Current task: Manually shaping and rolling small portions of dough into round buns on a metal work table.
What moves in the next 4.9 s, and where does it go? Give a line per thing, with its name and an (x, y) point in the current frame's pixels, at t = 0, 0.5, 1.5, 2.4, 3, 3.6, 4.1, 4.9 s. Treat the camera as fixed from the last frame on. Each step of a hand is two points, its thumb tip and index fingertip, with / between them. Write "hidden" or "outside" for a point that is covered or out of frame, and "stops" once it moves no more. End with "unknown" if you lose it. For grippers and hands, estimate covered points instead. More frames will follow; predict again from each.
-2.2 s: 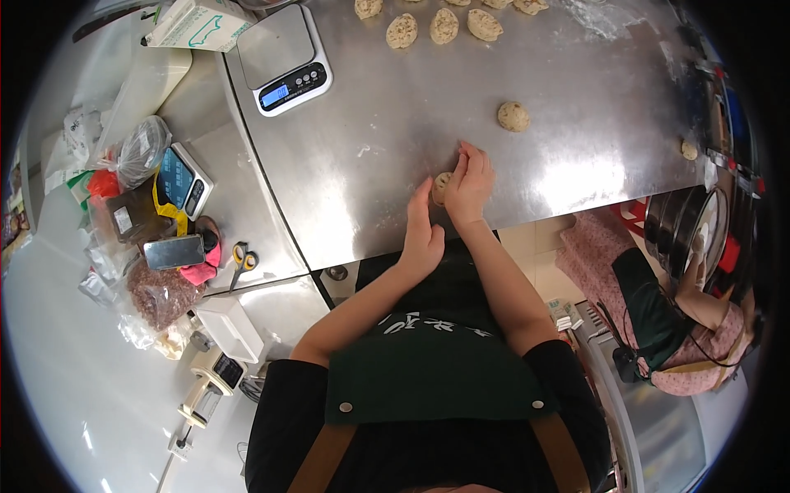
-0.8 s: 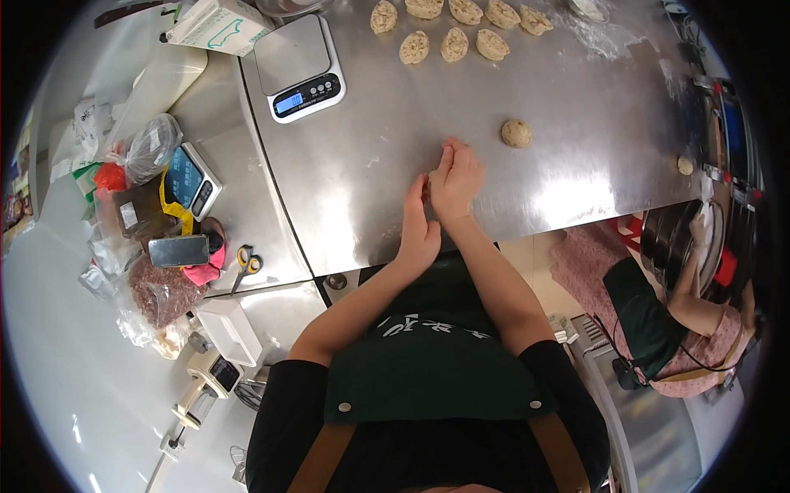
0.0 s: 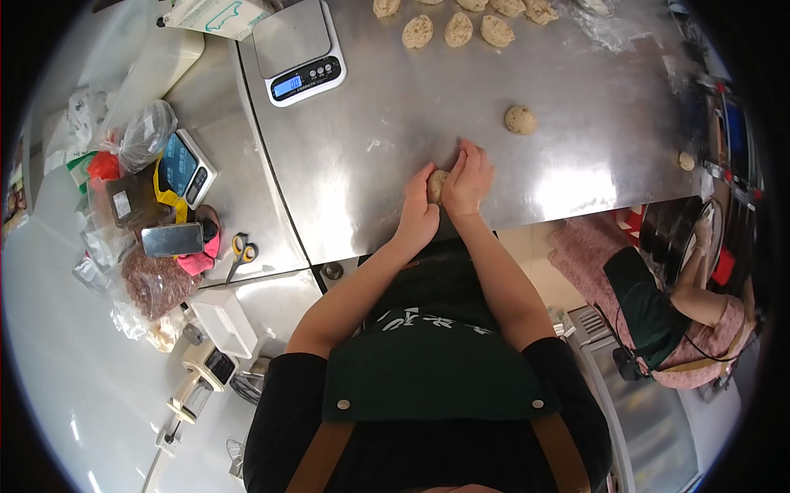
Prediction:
speckled dough ball: (438, 186) (420, 166) (427, 181) (425, 160) (428, 171) (434, 187) (431, 164) (439, 183)
left hand: (427, 207)/(430, 164) (416, 199)/(404, 154) (416, 204)/(414, 161) (421, 195)/(413, 149) (420, 200)/(414, 154) (424, 217)/(424, 171) (423, 202)/(414, 154) (427, 212)/(426, 166)
right hand: (463, 154)/(463, 143) (441, 130)/(441, 118) (445, 149)/(443, 137) (445, 120)/(441, 109) (442, 134)/(440, 122) (454, 155)/(450, 142) (454, 129)/(452, 117) (464, 148)/(463, 136)

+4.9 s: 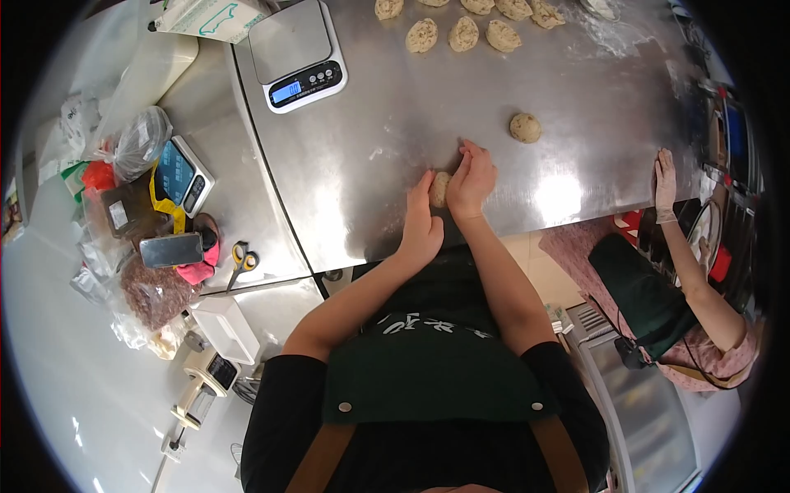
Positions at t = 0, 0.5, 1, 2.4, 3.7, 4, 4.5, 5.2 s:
speckled dough ball: (441, 189) (439, 200) (430, 173) (445, 191) (444, 173) (450, 185) (452, 199) (449, 172)
left hand: (429, 218)/(427, 172) (426, 231)/(423, 186) (426, 210)/(417, 162) (431, 205)/(438, 162) (429, 198)/(429, 152) (434, 215)/(435, 168) (439, 230)/(442, 183) (434, 215)/(438, 169)
right hand: (466, 153)/(465, 141) (458, 179)/(458, 163) (451, 127)/(450, 114) (473, 157)/(480, 144) (478, 138)/(479, 129) (480, 151)/(480, 140) (483, 163)/(483, 152) (477, 134)/(477, 126)

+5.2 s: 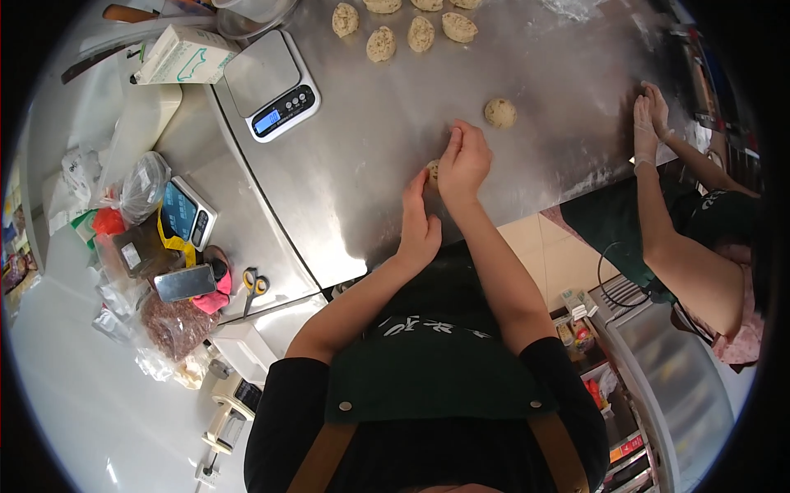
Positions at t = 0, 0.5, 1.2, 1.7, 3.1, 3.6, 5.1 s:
speckled dough ball: (436, 174) (439, 182) (449, 178) (441, 167) (438, 210) (436, 240) (440, 226)
left hand: (429, 218)/(424, 173) (433, 222)/(429, 175) (459, 197)/(445, 152) (414, 174)/(437, 131) (378, 216)/(427, 146) (336, 205)/(424, 141) (381, 252)/(463, 186)
right hand: (456, 132)/(455, 124) (459, 147)/(458, 138) (481, 173)/(487, 159) (431, 169)/(434, 126) (434, 234)/(401, 137) (451, 286)/(469, 156) (418, 262)/(369, 190)

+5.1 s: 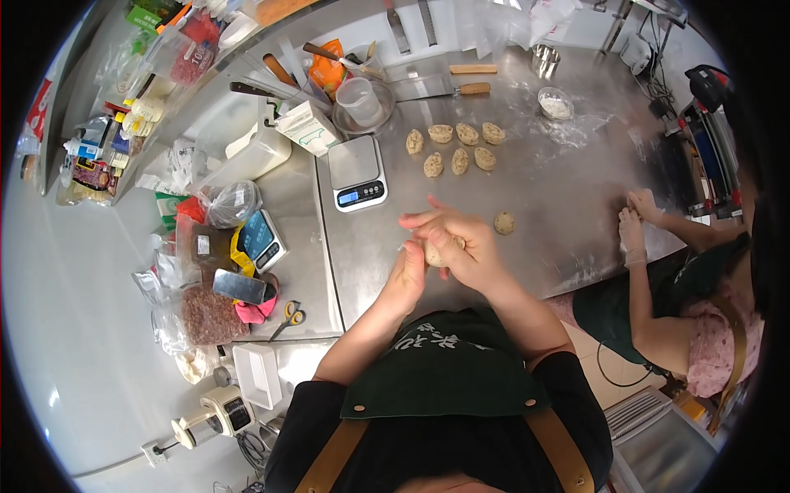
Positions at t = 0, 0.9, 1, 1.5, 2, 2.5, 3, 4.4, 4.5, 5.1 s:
speckled dough ball: (437, 249) (431, 252) (431, 248) (427, 254) (432, 280) (422, 246) (423, 238) (432, 250) stops
left hand: (406, 242)/(456, 241) (405, 248)/(452, 230) (397, 241)/(445, 229) (386, 236)/(445, 243) (439, 280)/(429, 273) (421, 253)/(406, 228) (413, 251)/(415, 232) (428, 256)/(429, 238) (428, 254)/(431, 238) (433, 261)/(430, 240)
right hand: (423, 265)/(407, 223) (427, 252)/(408, 226) (427, 239)/(409, 220) (449, 219)/(436, 188) (450, 272)/(451, 262) (426, 258)/(426, 231) (426, 235)/(437, 210) (439, 243)/(440, 221) (435, 256)/(442, 230) (446, 255)/(452, 229)

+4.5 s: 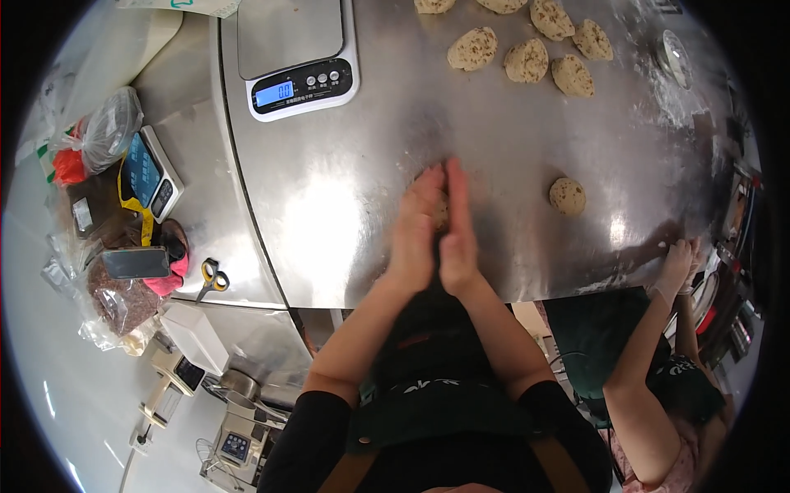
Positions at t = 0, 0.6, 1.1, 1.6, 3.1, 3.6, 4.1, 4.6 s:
speckled dough ball: (439, 211) (440, 213) (448, 213) (444, 219) (453, 223) (455, 211) (458, 208) (464, 205)
left hand: (427, 215)/(431, 173) (435, 232)/(431, 180) (439, 243)/(438, 188) (431, 235)/(434, 184) (443, 240)/(443, 192) (453, 211)/(449, 168) (453, 214)/(449, 165) (454, 225)/(454, 171)
right hand: (444, 236)/(457, 169) (462, 237)/(476, 173) (451, 230)/(467, 166) (467, 236)/(485, 172) (451, 252)/(473, 192) (458, 228)/(488, 172) (466, 213)/(483, 155) (461, 221)/(483, 160)

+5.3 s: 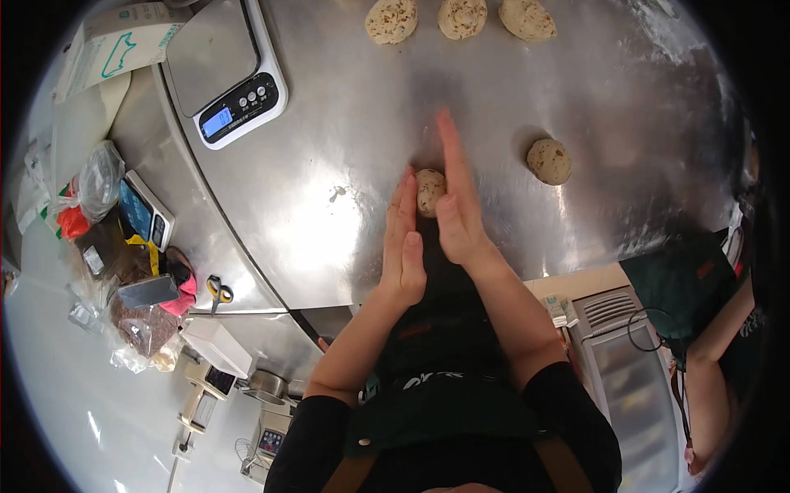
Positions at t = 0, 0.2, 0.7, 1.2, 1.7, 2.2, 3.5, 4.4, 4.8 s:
speckled dough ball: (430, 194) (434, 200) (434, 201) (436, 203) (435, 206) (436, 204) (449, 206) (454, 213) (455, 216)
left hand: (414, 230)/(411, 174) (429, 220)/(426, 164) (409, 226)/(403, 167) (424, 233)/(420, 173) (422, 226)/(420, 166) (433, 231)/(424, 170) (437, 229)/(430, 164) (425, 229)/(422, 169) (443, 247)/(444, 182)
right hand: (430, 209)/(449, 131) (425, 229)/(446, 155) (447, 217)/(466, 143) (437, 213)/(460, 139) (442, 230)/(465, 158) (445, 202)/(460, 132) (468, 234)/(479, 160) (466, 237)/(485, 164) (449, 243)/(473, 171)

